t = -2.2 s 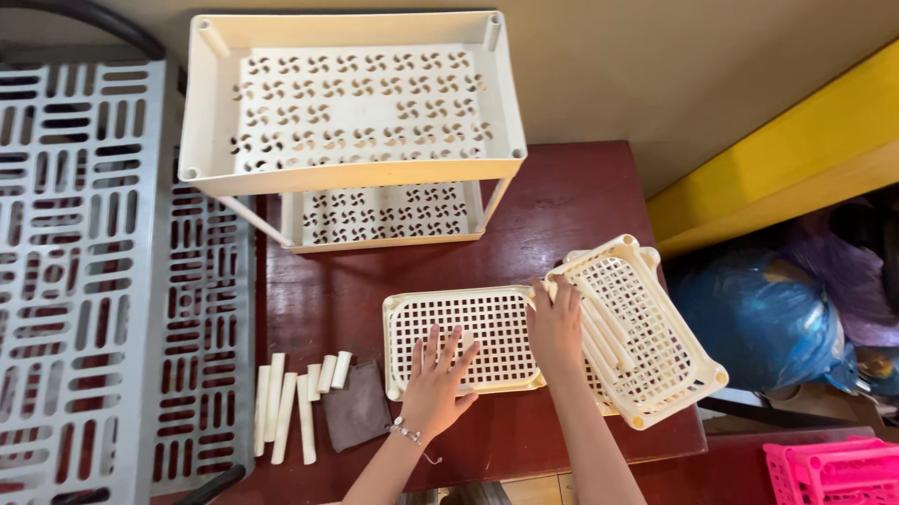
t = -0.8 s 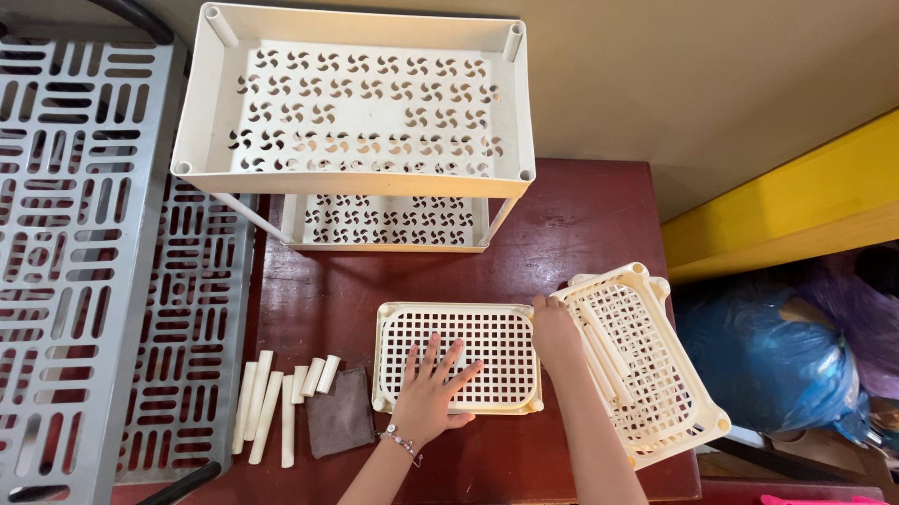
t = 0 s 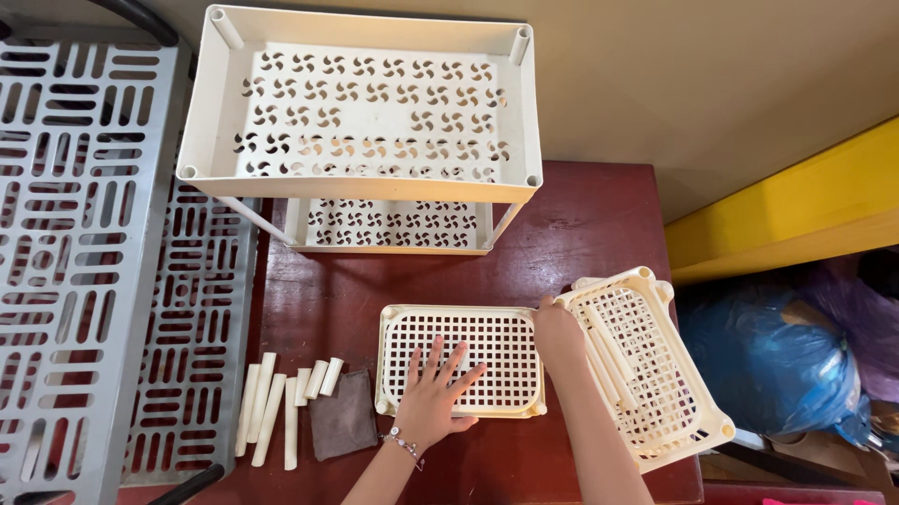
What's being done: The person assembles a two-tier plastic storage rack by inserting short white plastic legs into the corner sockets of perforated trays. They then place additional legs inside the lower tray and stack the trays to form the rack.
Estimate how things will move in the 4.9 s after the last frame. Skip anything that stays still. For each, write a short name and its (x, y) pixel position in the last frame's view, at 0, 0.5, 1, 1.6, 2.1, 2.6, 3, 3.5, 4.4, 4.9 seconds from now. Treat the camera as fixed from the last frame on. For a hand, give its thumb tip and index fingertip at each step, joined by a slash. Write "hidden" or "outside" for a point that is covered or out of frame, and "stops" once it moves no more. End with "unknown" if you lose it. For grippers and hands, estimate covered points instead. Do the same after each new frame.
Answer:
cream lattice tray: (462, 361) (462, 361) (462, 361) (462, 361) (459, 356) (462, 369) (459, 385) (454, 372) stops
short white plastic leg: hidden hidden hidden (547, 323) (566, 325) (598, 350) (575, 371) (532, 392) (467, 364) (459, 367)
left hand: (474, 422)/(485, 364) (474, 420)/(484, 363) (474, 421)/(484, 363) (454, 377)/(440, 335) (364, 350)/(375, 334) (322, 374)/(352, 359) (340, 399)/(358, 381) (385, 407)/(393, 395) (335, 399)/(326, 374) (308, 395)/(306, 372)
right hand: (539, 318)/(547, 310) (534, 314)/(545, 306) (537, 313)/(546, 308) (548, 332)/(555, 325) (578, 338)/(562, 328) (612, 361)/(587, 351) (586, 382)/(571, 375) (532, 395)/(542, 396) (472, 370)/(489, 352) (331, 421)/(324, 380)

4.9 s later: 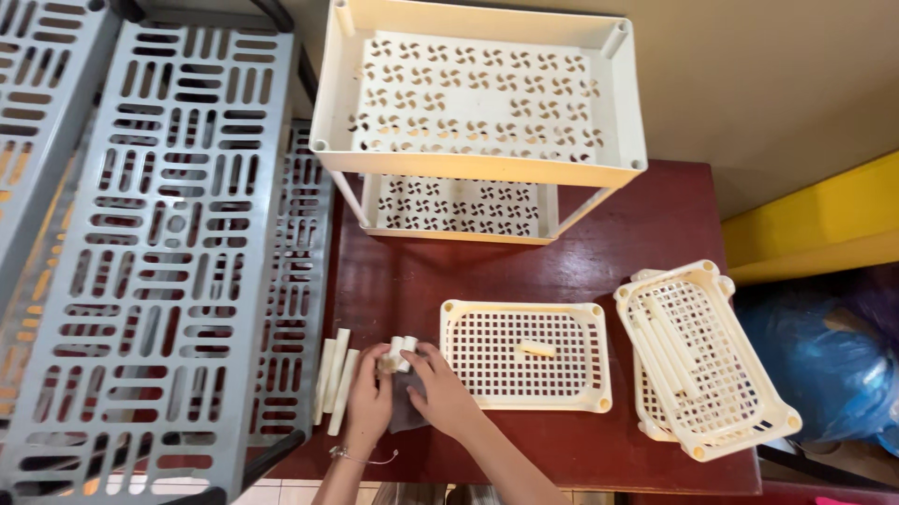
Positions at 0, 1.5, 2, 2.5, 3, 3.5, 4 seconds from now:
bunch of short white legs: (398, 353) (513, 347) (527, 351) (523, 363) stops
bunch of long white legs: (337, 380) (337, 380) (337, 380) (350, 365) (358, 367) (376, 377) (449, 364)
left hand: (388, 369)/(386, 347) (446, 399)/(448, 367) (437, 399)/(431, 372) (378, 391)/(341, 365) (370, 392)/(331, 356) (376, 380)/(351, 340) (437, 381)/(434, 335)
right hand: (412, 394)/(405, 354) (503, 359)/(506, 339) (501, 357)/(507, 343) (394, 390)/(391, 364) (381, 391)/(387, 357) (375, 380)/(383, 359) (447, 359)/(458, 334)

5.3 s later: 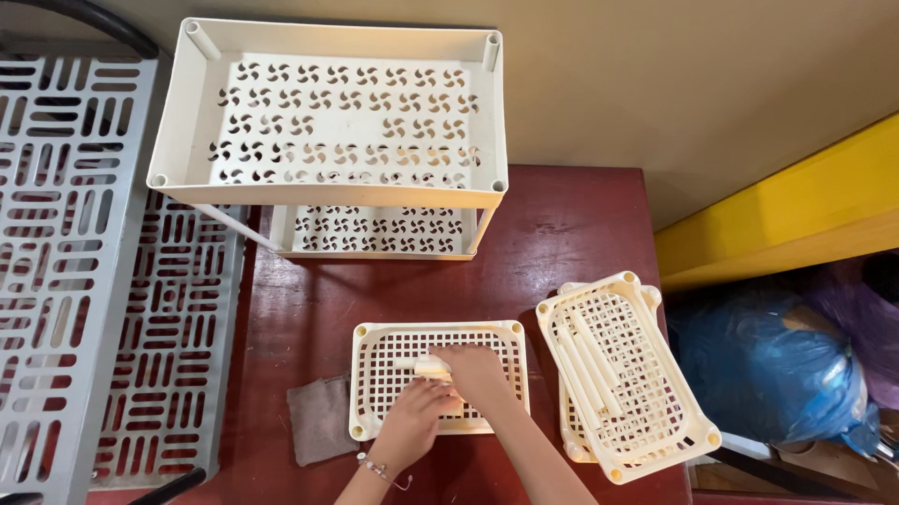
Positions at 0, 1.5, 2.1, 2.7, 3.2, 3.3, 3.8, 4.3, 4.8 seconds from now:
bunch of long white legs: (433, 368) (449, 352) (445, 345) (439, 344) (438, 347) (439, 348) (441, 348) stops
left hand: (433, 415)/(453, 401) (372, 362)/(357, 328) (423, 360)/(413, 330) (399, 351)/(398, 325) (401, 354)/(400, 328) (399, 355)/(399, 330) (409, 356)/(401, 331) (406, 368)/(380, 334) (458, 377)/(441, 336)
right hand: (448, 364)/(431, 348) (509, 394)/(515, 344) (471, 390)/(487, 339) (476, 377)/(476, 325) (479, 386)/(480, 337) (479, 390)/(483, 343) (487, 382)/(491, 334) (516, 400)/(526, 360) (658, 402)/(690, 381)

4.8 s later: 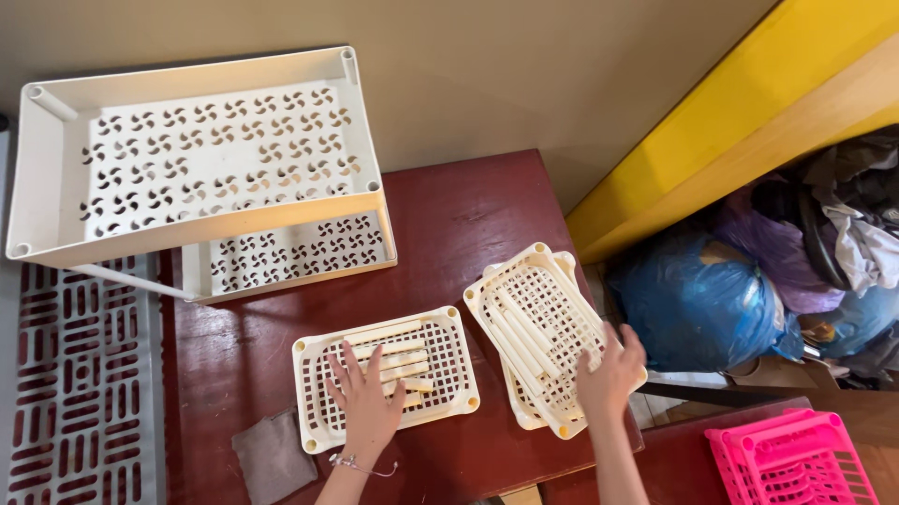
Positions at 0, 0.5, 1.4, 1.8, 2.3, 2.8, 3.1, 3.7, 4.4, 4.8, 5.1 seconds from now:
cream lattice tray with loose legs: (553, 338) (551, 335) (389, 388) (387, 377) (382, 382) stops
cream lattice tray: (544, 342) (544, 342) (544, 342) (544, 342) (544, 342) (544, 342) (544, 342) (544, 342) (539, 317) (425, 345) (395, 363)
left hand: (401, 384)/(376, 348) (414, 391)/(396, 357) (301, 422)/(314, 412) (304, 424)/(309, 413) (308, 423)/(295, 410) (297, 390)/(271, 359) (292, 364)/(287, 338) (302, 365)/(276, 337) (356, 372)/(342, 341) (302, 367)/(295, 340) (307, 389)/(300, 365)
right hand: (588, 353)/(609, 326) (620, 358)/(620, 346) (444, 327)/(455, 294) (457, 344)/(464, 322) (459, 352)/(464, 326) (457, 352)/(460, 309) (457, 357)/(461, 311) (502, 327)/(523, 300) (505, 349)/(501, 319) (431, 413)/(401, 385) (398, 435)/(374, 411)

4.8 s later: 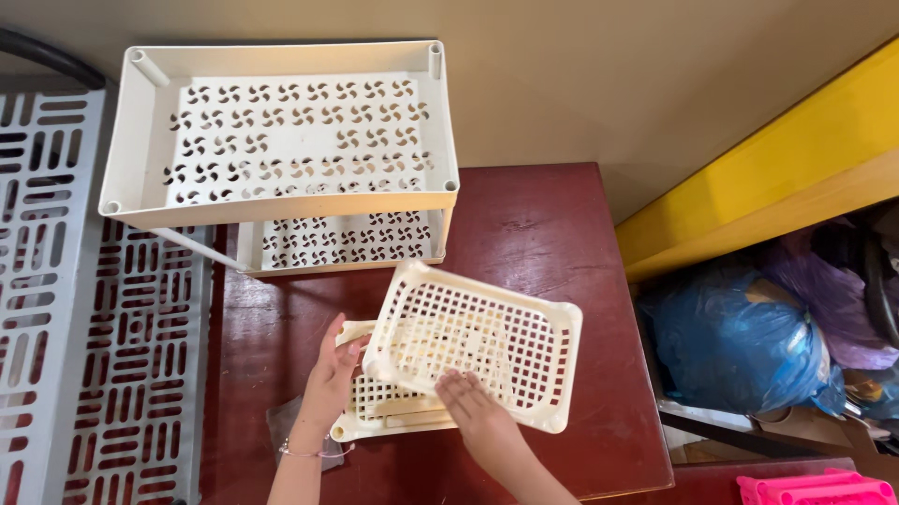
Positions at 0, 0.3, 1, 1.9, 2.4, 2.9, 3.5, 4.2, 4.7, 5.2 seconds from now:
cream lattice tray: (473, 346) (441, 360) (435, 367) (424, 375) (423, 375) (424, 372) (510, 422) outside outside outside
left hand: (353, 347)/(347, 319) (351, 369)/(345, 344) (348, 390)/(346, 368) (338, 403)/(317, 368) (358, 371)/(324, 333) (356, 371)/(346, 359) (446, 386)/(446, 366) outside outside/(695, 497) outside/(704, 483)
right hand: (468, 415)/(444, 382) (434, 430)/(414, 403) (502, 370)/(522, 321) (507, 378)/(519, 335) (499, 377)/(517, 335) (499, 401)/(508, 373) (571, 498)/(585, 472) outside outside outside

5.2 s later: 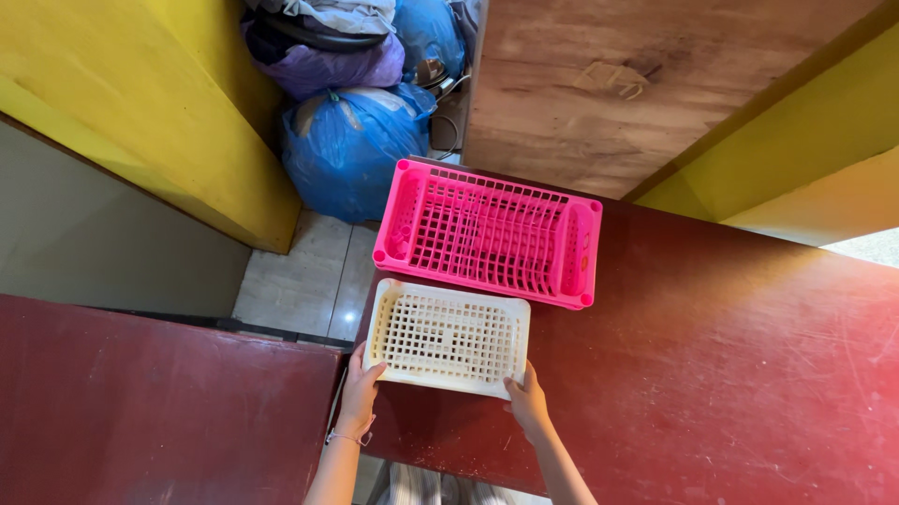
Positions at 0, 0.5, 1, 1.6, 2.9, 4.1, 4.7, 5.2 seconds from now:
cream lattice tray: (448, 338) (434, 351) stops
left hand: (382, 363)/(371, 340) (365, 388)/(351, 360) outside/(142, 481) outside outside outside outside outside
right hand: (509, 381)/(521, 360) (467, 380)/(481, 336) (351, 427)/(338, 384) outside outside outside outside outside

